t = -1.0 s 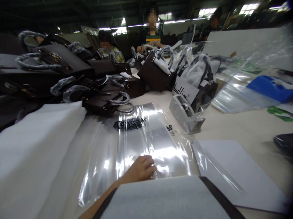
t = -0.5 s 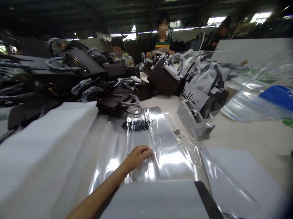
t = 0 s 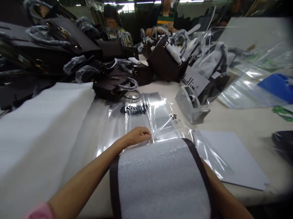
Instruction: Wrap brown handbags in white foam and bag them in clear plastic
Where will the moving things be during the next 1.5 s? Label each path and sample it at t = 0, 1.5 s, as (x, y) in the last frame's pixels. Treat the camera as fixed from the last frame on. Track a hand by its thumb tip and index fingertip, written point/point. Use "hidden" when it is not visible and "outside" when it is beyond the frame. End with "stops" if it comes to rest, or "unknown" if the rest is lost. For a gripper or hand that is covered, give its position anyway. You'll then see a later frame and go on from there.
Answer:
brown handbag wrapped in white foam: (160, 179) (159, 165)
left hand: (150, 137)/(150, 140) (140, 141)/(131, 140)
right hand: (186, 155)/(184, 165) (165, 131)/(172, 136)

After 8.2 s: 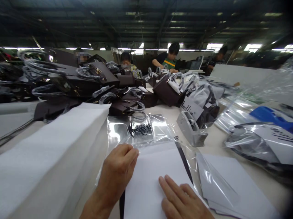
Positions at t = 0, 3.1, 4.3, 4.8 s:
brown handbag wrapped in white foam: (182, 165) (151, 154) (168, 161) (154, 173)
clear plastic bag with black logo: (146, 137) (153, 172) (170, 200) (154, 178)
white paper sheet: (153, 179) (142, 124) hidden hidden
left hand: (137, 154)/(140, 155) (113, 163)/(119, 146) (99, 141)/(94, 142) (118, 158)/(116, 160)
right hand: (171, 205)/(166, 202) (189, 153)/(180, 141) unknown

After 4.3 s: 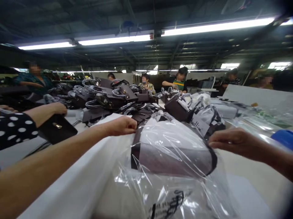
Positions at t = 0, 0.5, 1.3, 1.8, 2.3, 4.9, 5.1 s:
brown handbag wrapped in white foam: (172, 148) (163, 168) (167, 137) (155, 151) (153, 151) hidden (156, 142)
clear plastic bag with black logo: (172, 167) (163, 171) (164, 148) (152, 169) (153, 159) (176, 139) (171, 146)
left hand: (137, 133)/(134, 133) (138, 153)/(136, 154) (130, 116)/(128, 118) (121, 109)/(116, 110) (128, 121)/(125, 123) unknown

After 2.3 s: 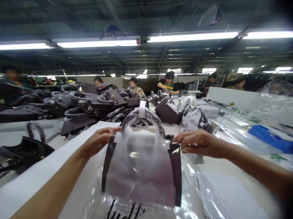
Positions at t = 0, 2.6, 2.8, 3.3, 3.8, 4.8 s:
brown handbag wrapped in white foam: (143, 167) hidden (145, 159) (159, 191) (154, 177) (172, 211)
clear plastic bag with black logo: (143, 179) (167, 157) (162, 166) (162, 187) (156, 176) (170, 200)
right hand: (184, 152)/(184, 155) (171, 95)/(170, 100) (174, 104)/(173, 108) (168, 139)/(163, 133) (147, 145)/(153, 142) (196, 147)/(192, 136)

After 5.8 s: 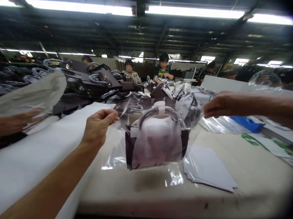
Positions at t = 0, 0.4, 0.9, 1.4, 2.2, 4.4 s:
brown handbag wrapped in white foam: (157, 141) (149, 131) (146, 140) (141, 145) (143, 140) hidden
clear plastic bag with black logo: (157, 131) (154, 122) (148, 128) (140, 136) (144, 139) hidden
left hand: (118, 114)/(114, 114) (112, 90)/(108, 91) (111, 98)/(108, 100) (115, 117)/(112, 118) (116, 152)/(116, 155) unknown
right hand: (207, 117)/(212, 117) (209, 77)/(207, 85) (190, 100)/(193, 98) (159, 109)/(159, 110) (142, 114)/(150, 116) unknown

